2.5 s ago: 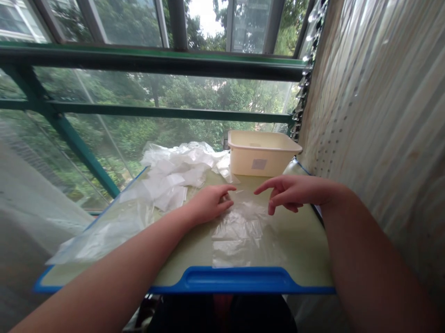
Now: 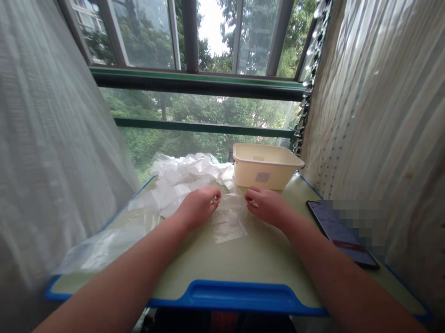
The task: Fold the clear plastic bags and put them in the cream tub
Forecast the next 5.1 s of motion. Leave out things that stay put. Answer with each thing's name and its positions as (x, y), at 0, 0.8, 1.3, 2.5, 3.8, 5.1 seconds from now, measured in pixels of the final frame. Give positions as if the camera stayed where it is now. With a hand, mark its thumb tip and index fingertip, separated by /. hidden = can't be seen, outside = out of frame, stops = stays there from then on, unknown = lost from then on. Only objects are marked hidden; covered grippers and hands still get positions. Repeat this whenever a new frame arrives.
clear plastic bag: (230, 217) (235, 226) (227, 229) (228, 236) (231, 236) (225, 224)
left hand: (215, 200)/(219, 201) (225, 222)/(223, 211) (230, 240)/(228, 209) (222, 267)/(232, 215) (226, 248)/(228, 224) (204, 218)/(205, 219)
right hand: (251, 202)/(248, 202) (258, 216)/(245, 210) (246, 231)/(236, 222) (246, 237)/(241, 241) (235, 224)/(230, 208) (242, 211)/(241, 213)

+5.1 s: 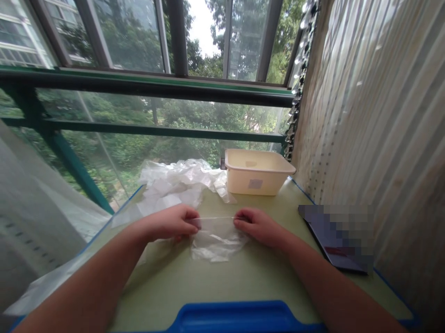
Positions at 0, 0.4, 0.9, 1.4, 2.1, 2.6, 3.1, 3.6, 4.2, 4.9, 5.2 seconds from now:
clear plastic bag: (218, 238) (215, 233) (214, 234) (209, 233) (210, 230) (224, 231) (227, 233) (237, 243) stops
left hand: (196, 234)/(197, 234) (197, 223)/(199, 221) (196, 220)/(197, 216) (204, 219)/(201, 215) (204, 231)/(201, 226) (207, 229)/(206, 223) (209, 237)/(207, 220) (230, 293)/(237, 271) (234, 269)/(229, 274) (226, 250)/(223, 245) (224, 250)/(224, 244)
right hand: (235, 223)/(235, 224) (238, 223)/(234, 221) (239, 222)/(235, 221) (214, 261)/(213, 230) (207, 251)/(209, 245) (191, 279)/(213, 257) (232, 257)/(230, 261) (248, 276)/(241, 270) (252, 269)/(246, 272) (251, 251)/(254, 254) (250, 251)/(253, 253)

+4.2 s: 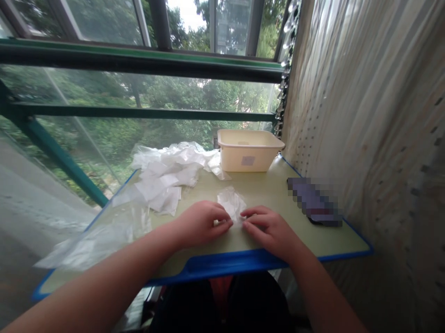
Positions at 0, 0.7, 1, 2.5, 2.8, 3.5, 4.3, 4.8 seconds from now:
left hand: (231, 225)/(227, 232) (224, 215)/(221, 213) (222, 215)/(222, 211) (223, 198)/(222, 194) (222, 196)/(226, 189) (218, 200)/(224, 203) (221, 193)/(221, 195) (230, 196)/(228, 189)
right hand: (247, 225)/(242, 229) (246, 214)/(248, 216) (245, 214)/(247, 216) (232, 201)/(232, 193) (232, 198)/(231, 186) (237, 199)/(230, 200) (234, 199)/(230, 186) (236, 194)/(229, 186)

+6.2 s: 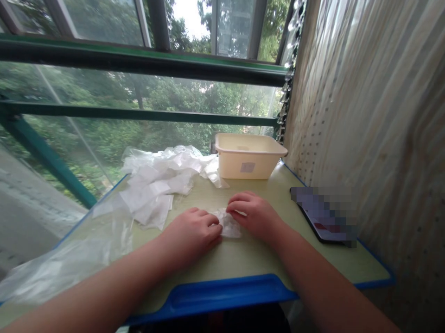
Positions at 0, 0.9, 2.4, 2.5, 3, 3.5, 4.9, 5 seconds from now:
clear plastic bag: (226, 223) (226, 230) (223, 231) (222, 228) (225, 222) (223, 222) (223, 217) (224, 217)
left hand: (222, 238)/(219, 237) (217, 228)/(222, 226) (218, 245)/(227, 228) (220, 245)/(229, 223) (216, 223)/(217, 224) (218, 231)/(216, 228) (218, 222)/(212, 222) (216, 219)/(212, 223)
right hand: (232, 211)/(226, 215) (236, 218)/(228, 222) (236, 231)/(232, 234) (236, 228)/(233, 233) (228, 210)/(226, 213) (226, 215)/(225, 215) (232, 219)/(225, 219) (231, 219)/(225, 219)

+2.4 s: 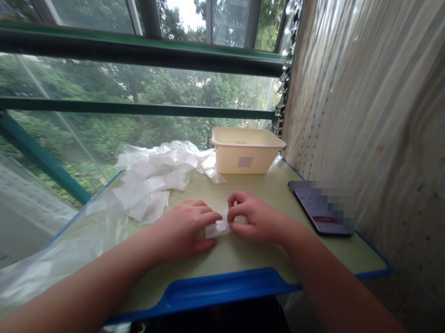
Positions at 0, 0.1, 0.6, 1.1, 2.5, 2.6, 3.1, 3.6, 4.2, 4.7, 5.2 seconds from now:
clear plastic bag: (220, 226) (219, 223) (222, 216) (220, 217) (220, 211) (221, 212) (220, 198) (219, 203) (219, 199) (221, 208) (224, 197)
left hand: (214, 240)/(223, 223) (216, 239)/(226, 217) (212, 218)/(214, 219) (215, 226)/(213, 222) (215, 217)/(209, 217) (213, 214)/(209, 217) (211, 200)/(212, 200) (212, 203)/(212, 204) (213, 204)/(211, 208) (212, 199)/(210, 208) (216, 193)/(215, 201)
right hand: (233, 225)/(229, 228) (233, 223)/(229, 227) (225, 205)/(223, 207) (223, 210)/(222, 210) (229, 213)/(223, 213) (228, 213)/(222, 213) (235, 201)/(232, 205) (232, 207)/(225, 201) (229, 203)/(227, 205) (229, 207)/(226, 210) (224, 203)/(221, 204)

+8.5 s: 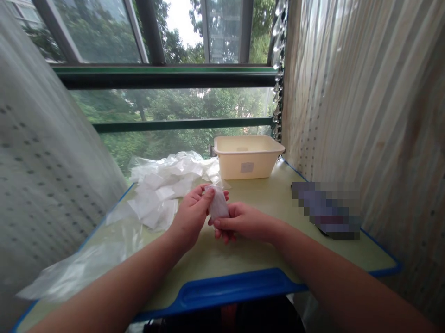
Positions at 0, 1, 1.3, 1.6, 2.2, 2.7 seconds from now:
clear plastic bag: (218, 204) (229, 206) (230, 205) (226, 204) stops
left hand: (216, 188)/(218, 191) (221, 220)/(238, 211) (221, 212)/(229, 196) (224, 206)/(228, 207) (222, 203)/(226, 205) (222, 200)/(226, 201)
right hand: (213, 224)/(213, 229) (231, 199)/(233, 211) (230, 207)/(230, 213) (225, 214)/(228, 217) (226, 205)/(227, 210) (230, 197)/(227, 200)

